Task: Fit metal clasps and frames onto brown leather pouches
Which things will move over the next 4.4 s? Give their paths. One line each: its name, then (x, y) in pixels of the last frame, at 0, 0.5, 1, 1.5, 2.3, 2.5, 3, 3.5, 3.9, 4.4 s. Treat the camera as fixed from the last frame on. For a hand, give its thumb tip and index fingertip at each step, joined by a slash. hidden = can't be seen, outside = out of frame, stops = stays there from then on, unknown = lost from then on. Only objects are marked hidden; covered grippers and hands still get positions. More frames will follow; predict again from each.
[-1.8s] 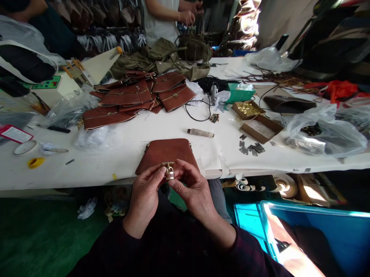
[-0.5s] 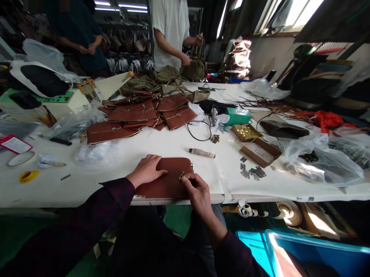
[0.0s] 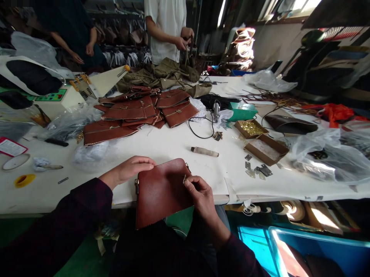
brown leather pouch: (163, 191) (180, 216) (186, 214) (185, 201) (183, 201) (184, 201) (183, 201) (184, 203) (185, 206) (187, 206)
gold metal clasp: (186, 179) (202, 176) (287, 220) (197, 174) (186, 176) (187, 175) (186, 175) (187, 177) stops
left hand: (156, 168)/(158, 168) (161, 202)/(169, 211) (192, 190)/(184, 185) (192, 169)/(184, 172) (176, 184)/(174, 182) (180, 183)/(181, 180) (181, 184)/(187, 177) (184, 186)/(186, 184) (183, 186)/(181, 186) (185, 184)/(179, 188)
right hand: (186, 182)/(187, 185) (208, 177)/(205, 179) (297, 223)/(270, 218) (200, 176)/(199, 178) (186, 176)/(187, 181) (186, 176)/(188, 180) (187, 176)/(188, 181) (188, 178)/(189, 181) (189, 178)/(191, 182) (190, 178)/(192, 183)

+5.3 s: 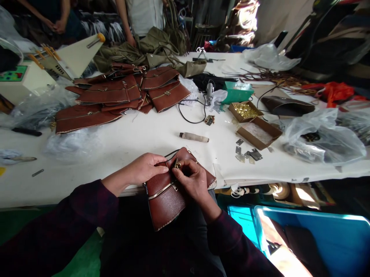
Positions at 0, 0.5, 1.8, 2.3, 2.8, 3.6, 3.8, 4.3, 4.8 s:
brown leather pouch: (171, 192) (173, 192) (153, 220) (153, 217) (151, 226) (143, 235) (144, 234) (147, 231) (120, 184)
gold metal clasp: (178, 165) (178, 166) (160, 193) (162, 185) (158, 189) (150, 182) (151, 182) (152, 192) hidden
left hand: (170, 171)/(169, 173) (171, 170)/(172, 174) (157, 190)/(165, 185) (154, 192)/(163, 188) (154, 193)/(167, 184) (144, 202)/(153, 190) (147, 201)/(157, 188) (150, 197)/(161, 185) (116, 216)/(128, 190)
right hand: (174, 169)/(177, 169) (174, 168)/(178, 169) (164, 186)/(165, 179) (163, 185)/(170, 191) (160, 187)/(166, 197) (149, 191)/(159, 195) (149, 188)/(160, 195) (154, 192)/(160, 202) (113, 224)/(131, 201)

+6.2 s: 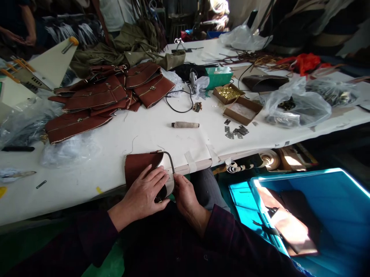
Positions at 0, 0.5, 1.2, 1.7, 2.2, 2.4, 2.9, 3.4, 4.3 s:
small metal backing plate: hidden hidden (226, 127) (167, 176) stops
hand tool with wrapped handle: (186, 125) (186, 125) (186, 125) (186, 125) (186, 125) (186, 125) (186, 125) (186, 125) (175, 160)
right hand: (174, 176)/(175, 179) (177, 173)/(177, 179) (224, 128)/(226, 128) (166, 175)/(171, 174) (168, 174)/(169, 174) (168, 174)/(169, 175) (171, 174)/(169, 173) (176, 135)/(176, 127) (156, 150)/(167, 160)

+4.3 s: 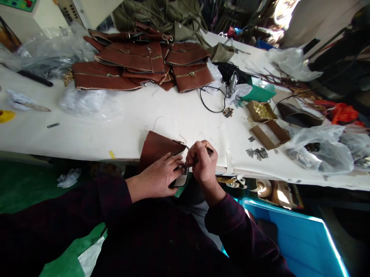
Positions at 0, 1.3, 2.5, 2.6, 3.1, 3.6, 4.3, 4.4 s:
brown leather pouch: (163, 152) (163, 154) (205, 187) (200, 181) (199, 179) (194, 184) (196, 188) (196, 189)
hand tool with wrapped handle: (199, 156) (203, 176) (183, 155) (179, 154) (176, 142) (192, 156) (192, 160) (191, 160)
left hand: (179, 186)/(186, 171) (179, 188)/(186, 169) (190, 192)/(185, 184) (188, 191)/(185, 180) (193, 185)/(187, 175) (192, 180)/(187, 174) (192, 180)/(186, 177) (192, 180)/(186, 178)
right hand: (197, 140)/(198, 154) (196, 171)/(198, 183) (189, 169)/(190, 167) (186, 167)/(187, 164) (176, 151)/(178, 147) (207, 131)/(199, 147) (192, 142)/(194, 161) (195, 140)/(196, 160)

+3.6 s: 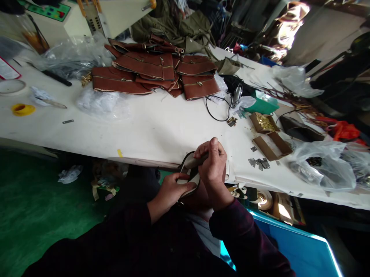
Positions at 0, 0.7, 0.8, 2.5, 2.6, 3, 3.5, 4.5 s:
brown leather pouch: (197, 189) (198, 193) (198, 194) hidden hidden (184, 174) (183, 175) (174, 178)
hand tool with wrapped handle: (197, 161) (196, 164) (195, 165) (223, 149) stops
strip of clear tape: hidden hidden hidden (241, 187) (240, 184) (243, 185) (189, 153) hidden
right hand: (213, 138)/(205, 153) (199, 147)/(199, 165) (203, 146)/(202, 164) (249, 190)/(247, 189) (247, 188)/(245, 188) (250, 189)/(242, 190) (192, 154)/(196, 156) (184, 161)/(188, 162)

